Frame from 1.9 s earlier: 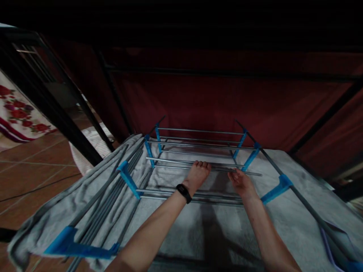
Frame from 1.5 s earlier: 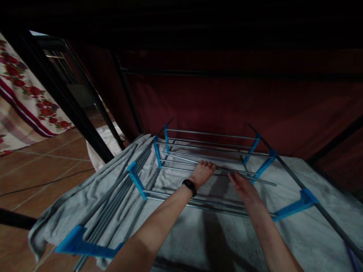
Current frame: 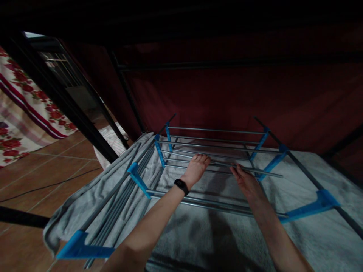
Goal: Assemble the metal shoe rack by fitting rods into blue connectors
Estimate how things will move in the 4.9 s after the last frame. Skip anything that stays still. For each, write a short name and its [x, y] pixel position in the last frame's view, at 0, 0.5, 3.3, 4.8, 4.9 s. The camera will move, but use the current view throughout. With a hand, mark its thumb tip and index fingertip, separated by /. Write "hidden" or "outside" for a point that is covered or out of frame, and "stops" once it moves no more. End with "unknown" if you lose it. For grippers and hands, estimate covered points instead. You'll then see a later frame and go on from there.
grey metal rod: [221, 162] [222, 159] [201, 156] [196, 155] [196, 154]
metal shoe rack frame with blue connectors: [210, 193] [210, 190] [202, 179] [198, 178] [198, 177]
left hand: [205, 166]/[210, 162] [163, 157]/[159, 148] [277, 164]/[272, 161] [265, 164]/[264, 165] [265, 163]/[263, 165]
right hand: [237, 167]/[240, 168] [238, 162]/[240, 168] [252, 164]/[250, 164] [265, 165]/[263, 165] [264, 165]/[262, 165]

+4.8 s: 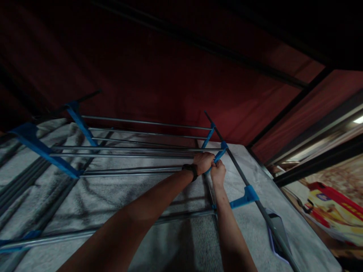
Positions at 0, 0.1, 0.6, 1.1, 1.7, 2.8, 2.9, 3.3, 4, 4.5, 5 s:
grey metal rod: [139, 156] [139, 156] [137, 156] [138, 155] [140, 163] [119, 169] [117, 169] [115, 168] [117, 169] [125, 159] [125, 159]
metal shoe rack frame with blue connectors: [143, 185] [143, 185] [142, 185] [142, 185] [141, 201] [131, 200] [130, 200] [132, 201] [133, 201] [139, 193] [135, 193]
left hand: [214, 162]/[212, 163] [213, 162]/[212, 163] [213, 162]/[211, 163] [211, 162]/[212, 156] [184, 177]/[191, 168] [6, 135]/[35, 140] [4, 136]/[35, 141] [27, 145]/[40, 147] [46, 144]/[45, 138] [52, 142]/[53, 138] [48, 159]/[25, 144]
right hand: [213, 163]/[211, 162] [212, 163]/[211, 162] [213, 163]/[210, 163] [211, 163]/[209, 163] [207, 165]/[209, 164] [95, 150]/[100, 149] [94, 149]/[100, 149] [89, 148]/[97, 147] [88, 149]/[97, 149] [87, 149]/[97, 146] [120, 146]/[113, 142]

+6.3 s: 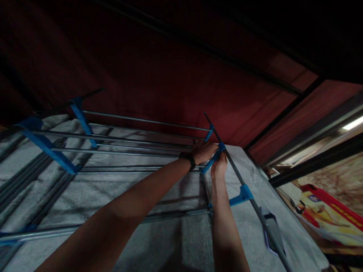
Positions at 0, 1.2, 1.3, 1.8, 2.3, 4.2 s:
metal shoe rack frame with blue connectors: [142, 185] [140, 185] [140, 185] [140, 185] [136, 195] [142, 198]
left hand: [217, 152]/[218, 152] [214, 153]/[215, 153] [214, 153]/[215, 153] [214, 154]/[214, 155] [209, 154]/[212, 151] unknown
right hand: [222, 152]/[220, 149] [220, 152]/[217, 148] [220, 152]/[217, 148] [219, 152]/[216, 149] [219, 153]/[216, 149] [118, 168]/[118, 167]

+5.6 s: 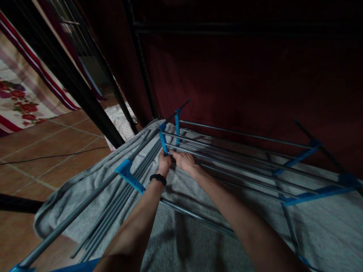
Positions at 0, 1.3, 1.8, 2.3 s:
right hand: [175, 157]/[170, 152] [173, 157]/[169, 153] [175, 159]/[169, 152] [179, 176]/[172, 167]

